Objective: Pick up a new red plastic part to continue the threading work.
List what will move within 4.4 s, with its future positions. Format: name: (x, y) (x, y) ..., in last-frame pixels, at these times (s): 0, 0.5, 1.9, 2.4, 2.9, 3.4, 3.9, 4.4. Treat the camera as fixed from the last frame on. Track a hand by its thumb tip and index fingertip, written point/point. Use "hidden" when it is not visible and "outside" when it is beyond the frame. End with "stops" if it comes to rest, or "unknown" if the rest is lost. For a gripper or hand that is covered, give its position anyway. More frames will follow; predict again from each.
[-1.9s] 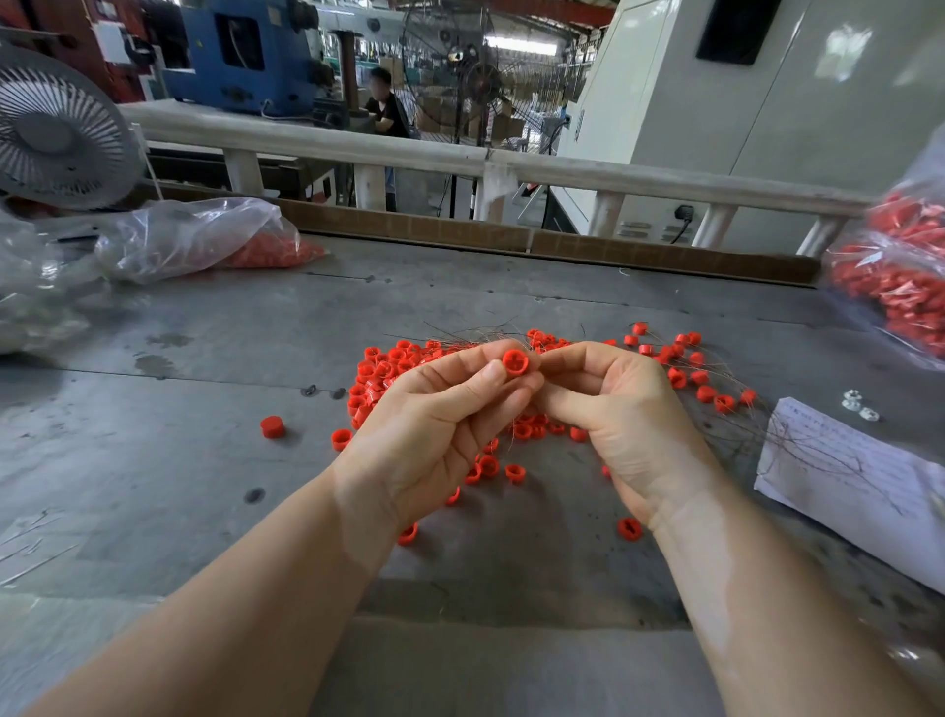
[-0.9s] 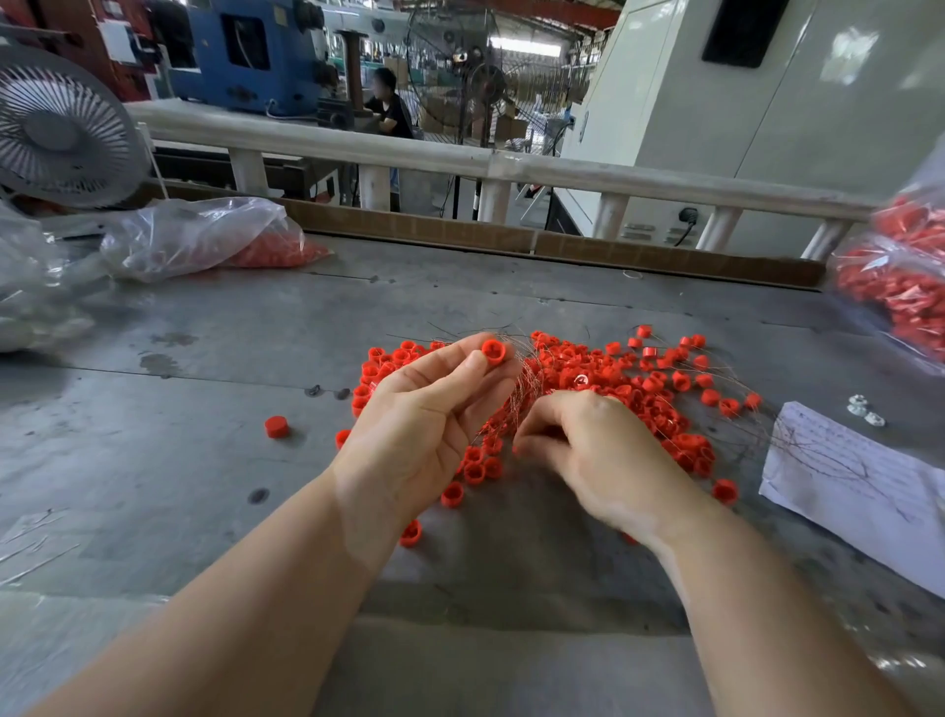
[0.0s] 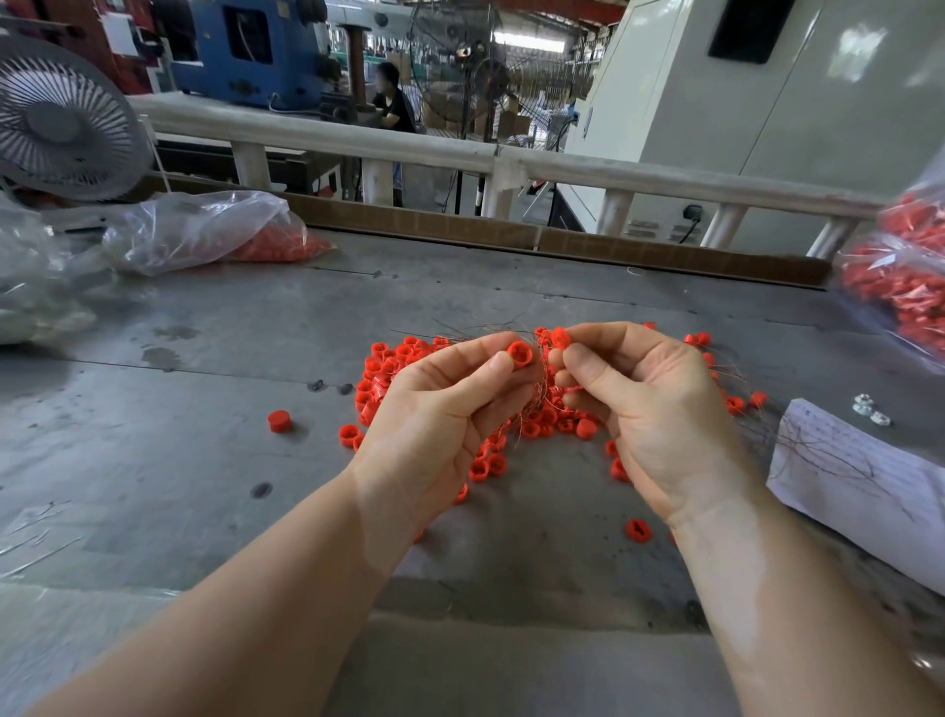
small red plastic insert: (560, 339) (535, 353) (542, 350) (550, 341) (542, 345) (535, 351) (531, 357) hidden
right hand: (557, 355)/(561, 339) (536, 356)/(536, 350) (536, 356)/(544, 352) (555, 350)/(544, 349) (536, 350)/(544, 350) (534, 353)/(535, 351) (542, 356)/(541, 361) (543, 362)/(543, 368)

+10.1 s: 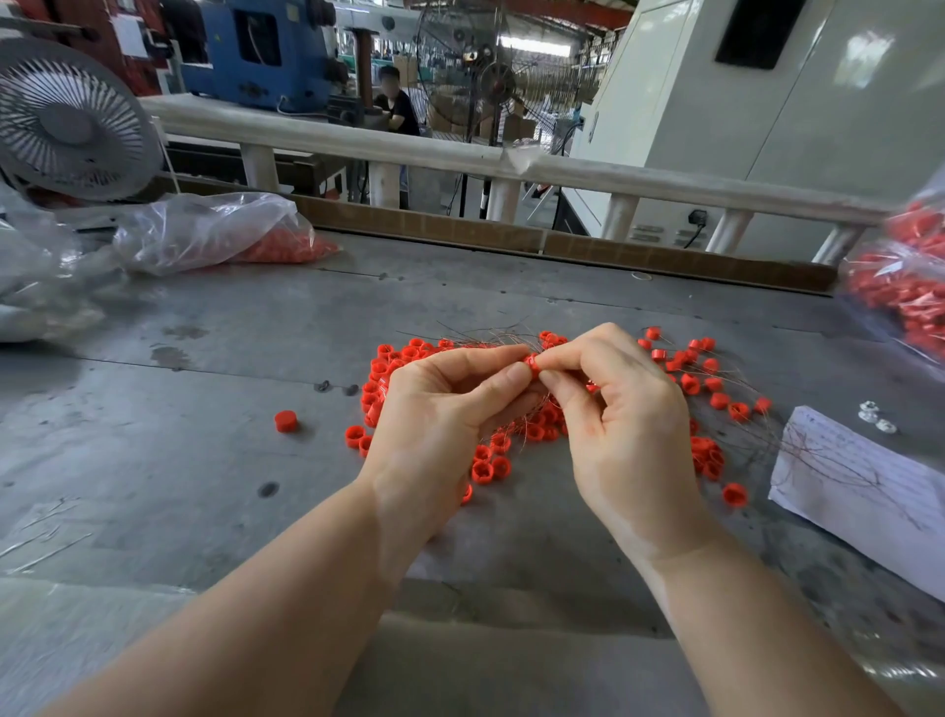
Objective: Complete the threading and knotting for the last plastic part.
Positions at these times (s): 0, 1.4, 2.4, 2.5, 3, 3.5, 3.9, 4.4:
red plastic cap: (532, 364) (540, 370) (549, 384) (551, 383) (524, 368) (521, 368) (526, 359) (526, 357)
left hand: (526, 373)/(535, 351) (519, 371)/(549, 367) (543, 376)/(551, 369) (537, 377)/(542, 363) (522, 369)/(538, 350) (517, 367)/(534, 354) (520, 363)/(550, 346) (527, 371)/(550, 348)
right hand: (548, 362)/(539, 367) (538, 375)/(544, 375) (544, 376)/(551, 386) (542, 375)/(541, 383) (545, 366)/(537, 359) (535, 366)/(532, 360) (560, 349)/(547, 344) (525, 358)/(530, 354)

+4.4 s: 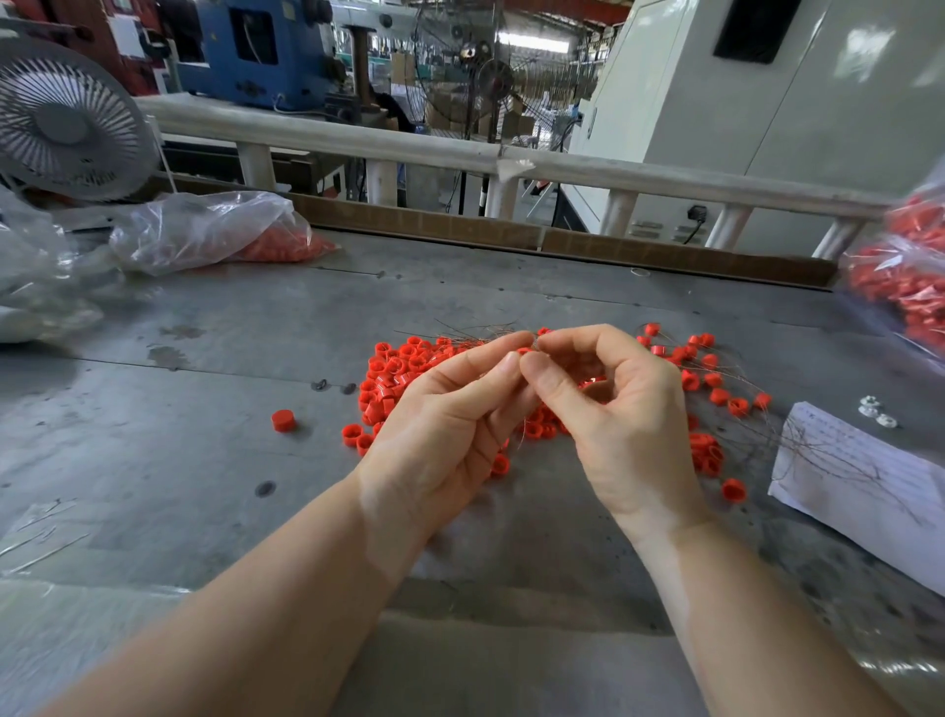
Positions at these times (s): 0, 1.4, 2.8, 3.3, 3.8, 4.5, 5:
red plastic cap: (523, 353) hidden (556, 382) (536, 353) stops
thin metal wire: hidden hidden hidden hidden hidden (574, 418) (548, 391)
left hand: (524, 367)/(547, 344) (555, 387)/(574, 370) (588, 410)/(588, 368) (542, 370)/(560, 342) (537, 378)/(557, 344) (551, 375)/(562, 344) (550, 364)/(547, 356)
right hand: (521, 354)/(527, 350) (545, 361)/(534, 390) (556, 354)/(539, 385) (533, 369)/(502, 360) (529, 366)/(531, 356) (544, 348)/(525, 364) (545, 347)/(539, 385)

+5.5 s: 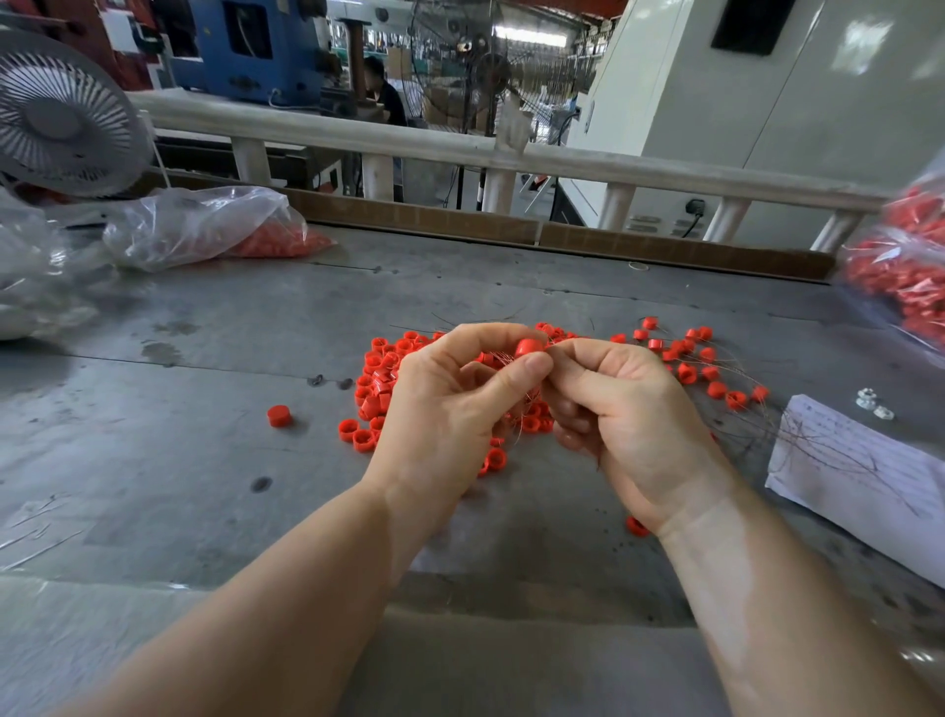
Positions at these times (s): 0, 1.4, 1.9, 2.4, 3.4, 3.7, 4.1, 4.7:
red plastic cap: (527, 349) (508, 333) (470, 331) (444, 323) (517, 341) hidden hidden hidden
thin metal wire: (537, 389) (524, 357) (513, 370) (518, 342) (611, 348) (717, 367) (731, 399) hidden
left hand: (554, 364)/(555, 346) (509, 340)/(535, 323) (490, 336)/(505, 317) (459, 323)/(465, 300) (502, 368)/(518, 327) (528, 387)/(544, 334) (517, 384)/(531, 351) (486, 382)/(498, 376)
right hand: (540, 351)/(532, 384) (522, 355)/(512, 355) (510, 380)/(508, 371) (564, 351)/(560, 363) (652, 344)/(645, 356) (749, 370)/(733, 376) (756, 418)/(736, 402) (584, 386)/(568, 377)

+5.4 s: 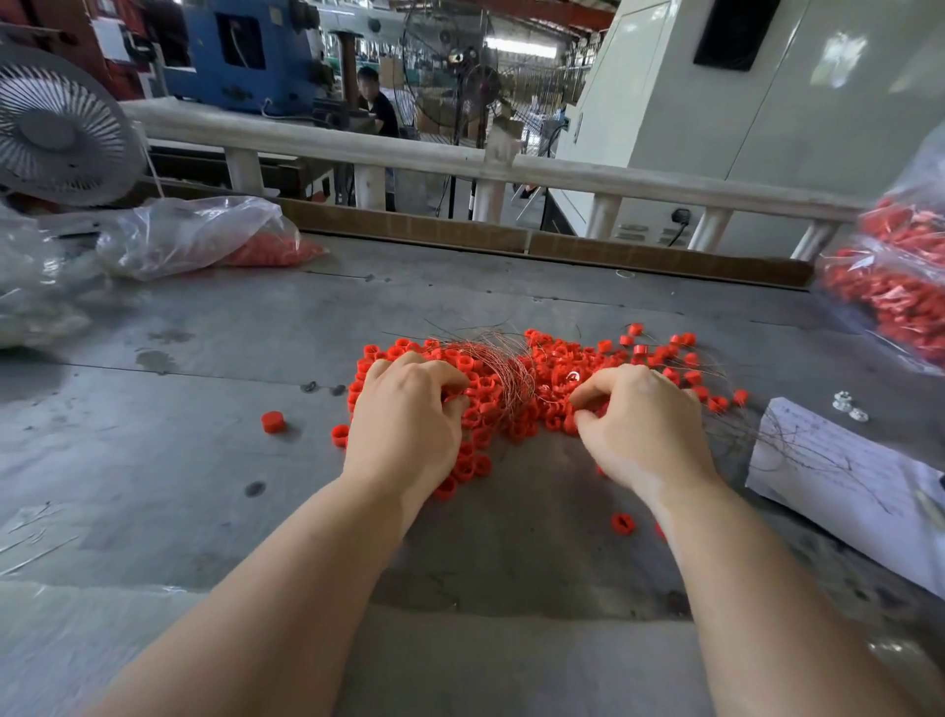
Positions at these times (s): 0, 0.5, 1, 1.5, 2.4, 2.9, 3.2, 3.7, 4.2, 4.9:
small red plastic part: hidden (565, 394) (519, 378) (493, 342) (590, 310) hidden hidden hidden hidden hidden
thin metal wire: hidden hidden hidden (511, 373) (629, 336) (707, 390) hidden hidden hidden hidden
thin metal wire: hidden hidden hidden hidden hidden hidden hidden hidden (512, 390) (515, 353)
left hand: (462, 381)/(463, 363) (493, 389)/(502, 368) (520, 385)/(527, 369) (502, 353)/(510, 355) (475, 346)/(487, 349) (448, 355)/(457, 348) (434, 371)/(444, 363) (444, 397)/(448, 377) (458, 407)/(472, 386) (455, 374)/(459, 355)
right hand: (580, 400)/(563, 394) (555, 391)/(562, 391) (515, 387)/(521, 378) (510, 383)/(506, 380) (653, 343)/(646, 349) (732, 415)/(710, 395) (713, 365)/(696, 360) (550, 396)/(531, 386) (539, 422)/(511, 400) (539, 359)/(535, 361)

